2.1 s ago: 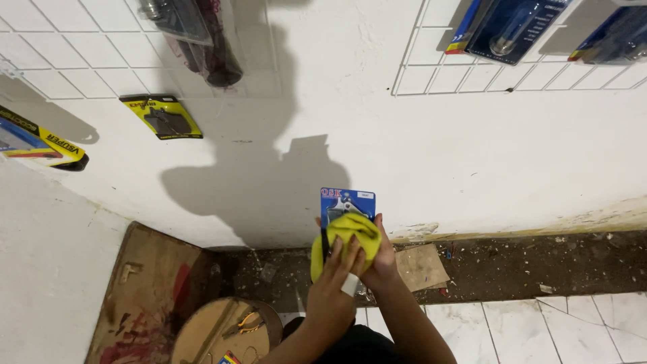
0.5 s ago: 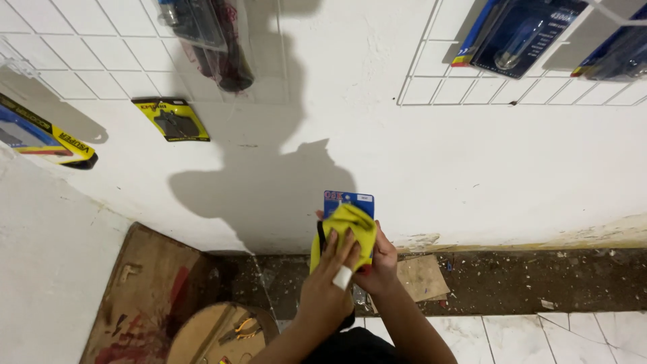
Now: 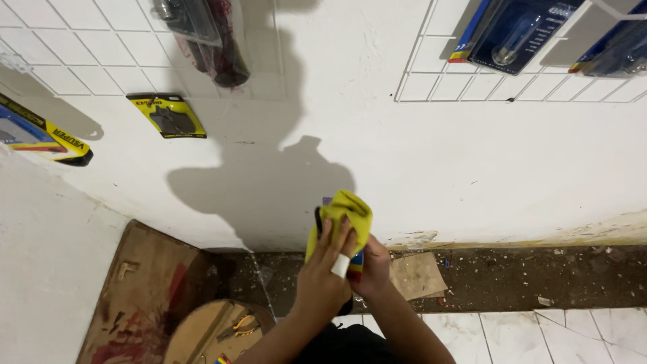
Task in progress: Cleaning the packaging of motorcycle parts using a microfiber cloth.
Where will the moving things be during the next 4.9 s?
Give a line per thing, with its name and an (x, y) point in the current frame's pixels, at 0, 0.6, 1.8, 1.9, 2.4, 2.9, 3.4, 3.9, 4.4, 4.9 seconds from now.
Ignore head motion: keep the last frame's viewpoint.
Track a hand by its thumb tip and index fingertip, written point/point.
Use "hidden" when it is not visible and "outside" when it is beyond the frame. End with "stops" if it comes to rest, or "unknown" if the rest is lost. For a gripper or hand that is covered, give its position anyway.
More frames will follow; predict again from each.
blue OSK brake pad package: (344, 235) (350, 240) (347, 231) (348, 232) (322, 240) (306, 230) (305, 239) (292, 238) (297, 248) (311, 248)
yellow microfiber cloth: (341, 222) (337, 221) (338, 241) (338, 240) (334, 278) (322, 257) (326, 255) (329, 241) (320, 249) (333, 253)
left hand: (349, 261)/(355, 233) (339, 260)/(351, 227) (361, 277)/(365, 244) (365, 277)/(365, 244) (336, 251)/(331, 226) (327, 257)/(325, 236) (319, 257)/(324, 242) (309, 248)/(309, 235) (312, 262)/(313, 248) (294, 256)/(318, 249)
right hand: (363, 234)/(344, 220) (370, 232)/(351, 231) (373, 239)/(353, 234) (370, 240)/(354, 243) (352, 245)/(343, 232) (331, 264)/(327, 236) (330, 272)/(325, 242) (362, 238)/(357, 246) (313, 278)/(314, 233) (329, 260)/(329, 234)

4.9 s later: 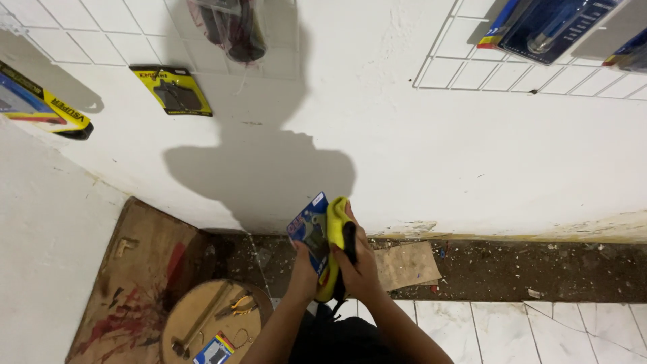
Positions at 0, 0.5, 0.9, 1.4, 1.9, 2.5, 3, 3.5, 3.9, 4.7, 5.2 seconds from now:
blue OSK brake pad package: (314, 236) (313, 234) (310, 224) (320, 225) (321, 228) (333, 230) (330, 230) (331, 232) (325, 238) (320, 238) (315, 233)
yellow microfiber cloth: (339, 243) (354, 234) (316, 252) (319, 253) (321, 254) (330, 231) (327, 233) (330, 235) (343, 227) (349, 232) (379, 245)
left hand: (297, 243)/(321, 237) (285, 225)/(311, 227) (269, 228)/(326, 205) (286, 231)/(317, 229) (280, 226)/(325, 205) (281, 224)/(322, 217) (287, 225)/(335, 214) (273, 228)/(314, 209) (306, 234)/(335, 240) (295, 236)/(320, 236) (302, 229)/(308, 230)
right hand: (335, 250)/(335, 223) (350, 241)/(348, 231) (322, 273)/(308, 250) (324, 278)/(311, 253) (328, 275)/(314, 254) (333, 254)/(319, 237) (326, 259)/(315, 238) (332, 265)/(320, 243) (343, 248)/(335, 232) (354, 248)/(343, 233) (387, 240)/(378, 227)

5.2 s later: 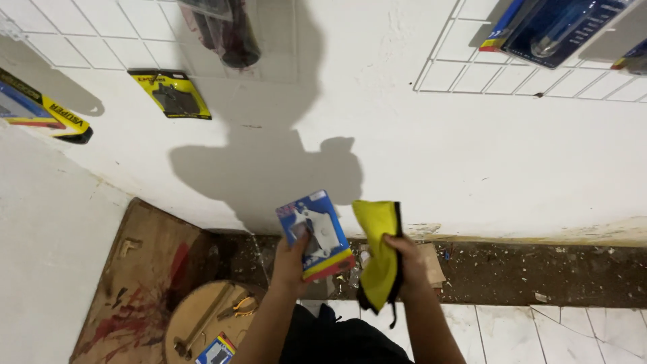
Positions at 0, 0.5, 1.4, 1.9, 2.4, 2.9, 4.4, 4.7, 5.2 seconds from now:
blue OSK brake pad package: (315, 236) (329, 241) (317, 234) (317, 233) (324, 236) (330, 246) (320, 253) (311, 248) (318, 250)
yellow microfiber cloth: (380, 250) (340, 249) (335, 247) (334, 245) (323, 261) (338, 234) (347, 230) (333, 251) (334, 251)
left hand: (303, 232)/(308, 232) (339, 249)/(336, 225) (303, 250)/(322, 223) (313, 251)/(311, 221) (325, 260)/(320, 230) (323, 258)/(325, 235) (297, 247)/(317, 233) (291, 246)/(315, 238) (291, 242)/(315, 237)
right hand: (388, 245)/(380, 231) (343, 267)/(335, 240) (336, 271)/(327, 251) (339, 270)/(328, 248) (323, 277)/(316, 263) (333, 269)/(331, 243) (346, 250)/(338, 238) (339, 270)/(327, 258) (343, 271)/(327, 259)

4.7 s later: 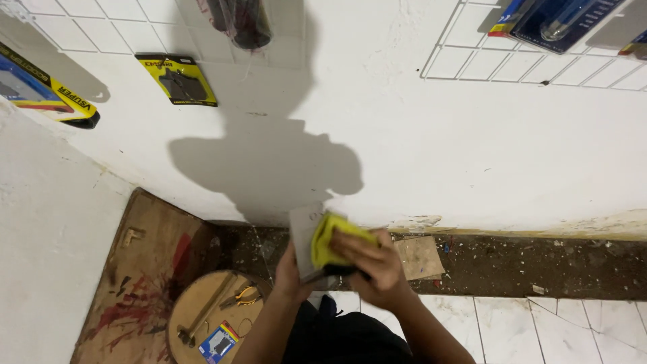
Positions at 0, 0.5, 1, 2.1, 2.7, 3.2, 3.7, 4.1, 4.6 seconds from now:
blue OSK brake pad package: (314, 241) (321, 243) (323, 238) (317, 215) (328, 224) (328, 233) (331, 239) (322, 228) (331, 232)
yellow microfiber cloth: (338, 243) (340, 242) (351, 240) (331, 256) (332, 244) (333, 245) (335, 253) (324, 261) (334, 248)
left hand: (294, 239)/(318, 231) (294, 234)/(319, 229) (297, 229)/(318, 224) (292, 224)/(317, 219) (325, 250)/(320, 234) (292, 234)/(319, 222) (301, 244)/(323, 235) (304, 238)/(326, 231) (318, 225)/(336, 223)
right hand: (344, 261)/(333, 249) (349, 262)/(332, 251) (359, 261)/(345, 255) (336, 275)/(325, 258) (338, 266)/(332, 255) (334, 259)/(328, 246) (332, 265)/(330, 251) (327, 278)/(327, 245) (334, 252)/(335, 222)

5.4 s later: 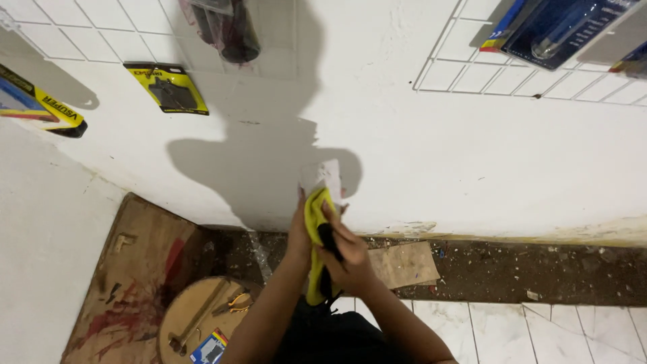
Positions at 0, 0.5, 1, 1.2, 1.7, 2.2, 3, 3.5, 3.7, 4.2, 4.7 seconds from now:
blue OSK brake pad package: (321, 196) (323, 197) (319, 204) (320, 216) (315, 213) (314, 211) (317, 191) (310, 193) (305, 202) (290, 188) (306, 185)
yellow microfiber cloth: (321, 233) (320, 228) (315, 239) (319, 232) (319, 222) (328, 214) (313, 224) (308, 224) (327, 214) (322, 227) (304, 235)
left hand: (302, 191)/(326, 188) (299, 185)/(329, 184) (293, 195)/(323, 188) (298, 208)/(326, 205) (298, 203)/(323, 203) (298, 200)/(326, 198) (289, 188)/(316, 185) (282, 190)/(313, 187) (282, 188)/(317, 190) (261, 170)/(301, 167) (271, 190)/(302, 183)
right hand: (320, 242)/(318, 219) (320, 236)/(317, 216) (314, 252)/(313, 229) (320, 240)/(317, 218) (317, 228)/(317, 207) (326, 217)/(323, 197) (315, 232)/(313, 215) (311, 233)/(308, 216) (324, 218)/(323, 200) (318, 236)/(316, 213) (310, 248)/(302, 226)

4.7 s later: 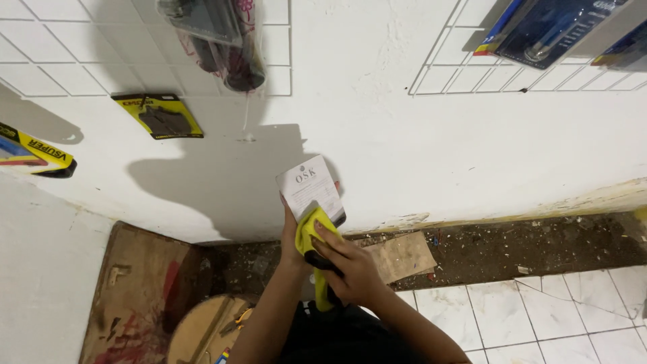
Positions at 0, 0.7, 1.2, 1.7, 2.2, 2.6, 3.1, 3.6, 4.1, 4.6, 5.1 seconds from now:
blue OSK brake pad package: (312, 195) (319, 193) (321, 207) (319, 203) (319, 225) (307, 223) (297, 206) (300, 196) (300, 206) (315, 207) (315, 221)
yellow microfiber cloth: (318, 247) (318, 233) (341, 209) (308, 232) (332, 219) (318, 229) (314, 235) (310, 244) (336, 232) (304, 245) (318, 230)
left hand: (280, 204)/(307, 193) (285, 198)/(319, 193) (303, 196)/(334, 186) (295, 205)/(328, 198) (307, 221)/(317, 217) (295, 220)/(318, 220) (268, 211)/(296, 197) (270, 198)/(307, 178) (272, 201)/(303, 191) (294, 210)/(317, 206) (293, 220)/(312, 207)
right hand: (326, 259)/(316, 238) (324, 244)/(317, 229) (339, 216)/(335, 198) (318, 236)/(311, 220) (326, 223)/(324, 206) (317, 232)/(312, 214) (321, 248)/(309, 238) (320, 254)/(311, 238) (337, 242)/(329, 227) (312, 257)/(305, 240) (320, 241)/(310, 227)

